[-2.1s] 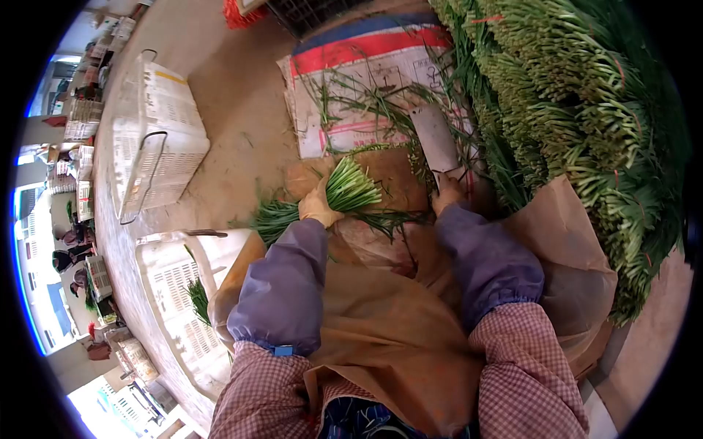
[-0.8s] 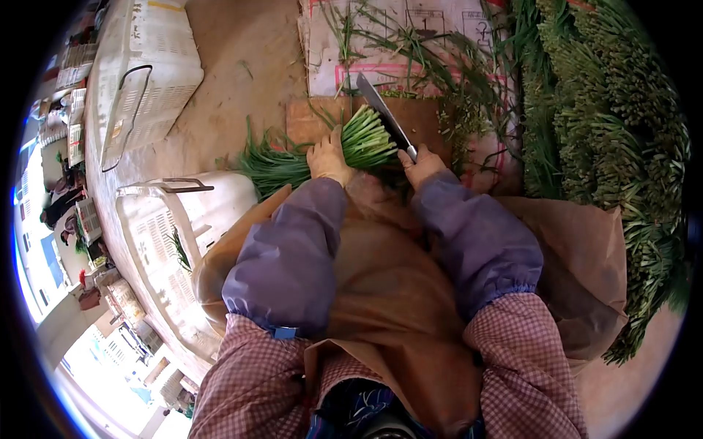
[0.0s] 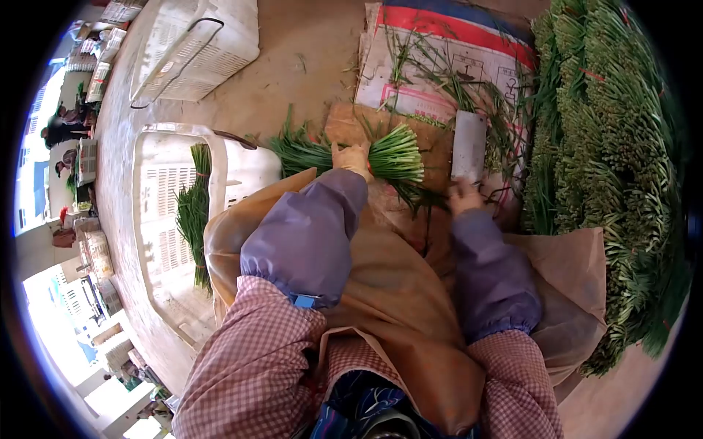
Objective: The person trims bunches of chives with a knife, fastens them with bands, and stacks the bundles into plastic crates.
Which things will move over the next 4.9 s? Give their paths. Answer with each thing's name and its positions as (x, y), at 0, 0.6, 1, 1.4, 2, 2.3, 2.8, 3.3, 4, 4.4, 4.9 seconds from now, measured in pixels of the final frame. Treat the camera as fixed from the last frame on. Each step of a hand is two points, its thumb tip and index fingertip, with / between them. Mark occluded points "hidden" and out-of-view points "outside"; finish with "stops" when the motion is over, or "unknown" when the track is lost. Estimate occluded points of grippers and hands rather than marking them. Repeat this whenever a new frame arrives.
chive bundle with red band: (349, 157) (430, 179) (341, 298) (259, 305) (274, 332) (268, 351) (274, 347) (285, 336) (254, 326) (237, 199) (176, 178)
left hand: (369, 181)/(365, 146) (404, 212)/(427, 133) (238, 282)/(327, 230) (178, 306)/(203, 259) (221, 318)/(212, 303) (220, 312)/(216, 300) (226, 306)/(228, 294) (233, 306)/(229, 304) (186, 346)/(154, 349) (182, 274)/(171, 264) (252, 293)/(230, 274)
right hand: (450, 187)/(455, 177) (442, 206)/(450, 126) (372, 319)/(349, 239) (307, 338)/(273, 276) (306, 358)/(277, 325) (253, 343)/(233, 282) (246, 324)/(235, 291) (283, 288)/(280, 271) (256, 326)/(213, 276) (209, 201)/(207, 137) (158, 183)/(159, 142)

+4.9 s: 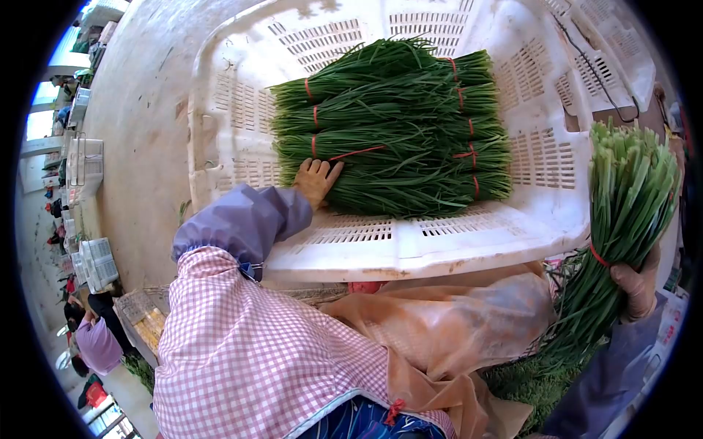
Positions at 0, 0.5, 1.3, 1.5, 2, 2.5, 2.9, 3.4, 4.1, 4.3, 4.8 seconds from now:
chive bundle with red band: (604, 263) (434, 151) (344, 215) (344, 210) (341, 203) (357, 207) (365, 199) (381, 201) (406, 198) (388, 203) (388, 203)
left hand: (326, 199)/(339, 161) (320, 184)/(343, 153) (324, 173)/(352, 147) (325, 174)/(353, 148) (328, 174)/(352, 146) (329, 174)/(347, 144) (341, 216)/(350, 167) (339, 220)/(352, 184) (373, 216)/(390, 186) (355, 204)/(371, 173) (339, 185)/(335, 152)
right hand: (619, 272)/(630, 213) (449, 200)/(409, 125) (334, 231)/(307, 209) (330, 225)/(311, 201) (315, 220)/(314, 191) (405, 212)/(412, 196) (403, 204)/(409, 187) (427, 200)/(431, 181) (494, 193)/(490, 188) (442, 205)/(435, 200) (427, 205)/(425, 205)

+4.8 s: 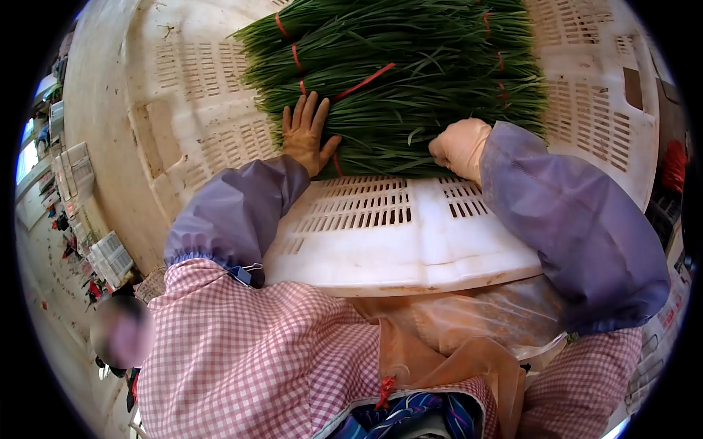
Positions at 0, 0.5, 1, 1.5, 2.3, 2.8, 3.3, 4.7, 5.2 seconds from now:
left hand: (337, 138)/(326, 99) (335, 137)/(326, 99) (343, 136)/(342, 100) (343, 136)/(344, 100) (343, 136)/(344, 101) (343, 136)/(344, 100) (373, 140)/(375, 98) (338, 30)/(319, 8) (341, 33)/(321, 10)
right hand: (452, 164)/(449, 162) (638, 216)/(631, 225) (524, 163)/(508, 157) (490, 145)/(490, 140) (512, 111)/(505, 105) (542, 83)/(536, 83) (572, 272)/(567, 263) (445, 9)/(451, 5) (604, 56)/(594, 55)

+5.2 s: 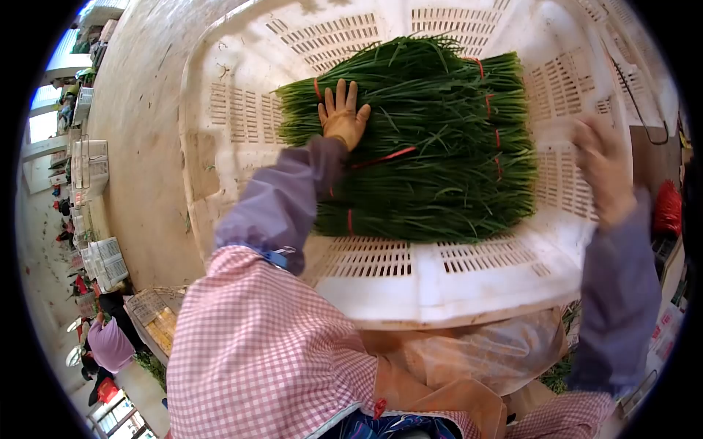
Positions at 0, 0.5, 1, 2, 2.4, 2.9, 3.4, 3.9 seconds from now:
left hand: (368, 107)/(354, 83) (340, 218)/(333, 201) (335, 234)/(328, 218) (356, 101)/(345, 103) (573, 132)/(565, 121) (486, 127)/(484, 114) (480, 128)/(478, 119) (478, 113)/(473, 111)
right hand: (575, 129)/(568, 129) (517, 341)/(524, 328) (491, 349)/(496, 340) (482, 359)/(487, 351) (478, 352)/(481, 345) (475, 352)/(477, 345) (474, 352)/(474, 345) (471, 353)/(471, 346)

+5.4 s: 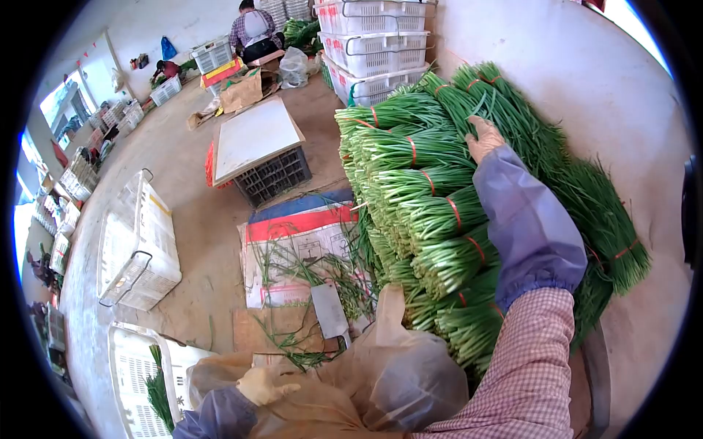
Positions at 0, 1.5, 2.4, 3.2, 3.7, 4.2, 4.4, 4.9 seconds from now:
chive bundle with red band: (467, 113) (478, 156) (176, 402) (191, 401) (175, 399) (172, 400) (168, 400) (163, 401)
left hand: (299, 389)/(293, 370) (302, 389)/(295, 368) (156, 392)/(143, 362) (154, 401)/(172, 377) (128, 392)/(133, 368) (132, 393)/(136, 367) (134, 395)/(138, 371) (134, 397)/(142, 372)
right hand: (468, 136)/(474, 117) (479, 148)/(493, 118) (227, 370)/(212, 322) (209, 415)/(199, 386) (291, 386)/(291, 373) (202, 425)/(198, 421) (192, 420)/(200, 415) (176, 399)/(178, 400)

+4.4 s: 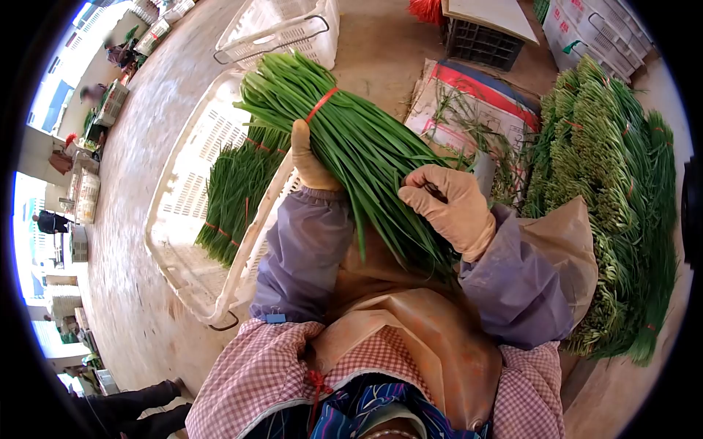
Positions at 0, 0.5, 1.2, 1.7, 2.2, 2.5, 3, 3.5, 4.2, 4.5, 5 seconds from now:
chive bundle with red band: (354, 154) (355, 150) (357, 149) (362, 148) (349, 144) (342, 188) (384, 186) (372, 178) (358, 189) (379, 208) (397, 202)
left hand: (287, 126)/(327, 97) (300, 124)/(345, 99) (293, 115)/(329, 97) (297, 114)/(330, 95) (283, 137)/(319, 100) (280, 208)/(290, 190) (365, 226)/(359, 141) (344, 168)/(344, 151) (330, 169)/(326, 148) (320, 279)/(299, 187) (391, 209)/(372, 135)
right hand: (401, 193)/(410, 193) (424, 151)/(424, 154) (471, 171)/(472, 161) (439, 223)/(439, 207) (415, 207)/(429, 166) (414, 207)/(411, 167) (405, 196)/(396, 179) (523, 159)/(531, 146) (377, 236)/(389, 184) (411, 214)/(402, 193) (390, 232)/(385, 211)

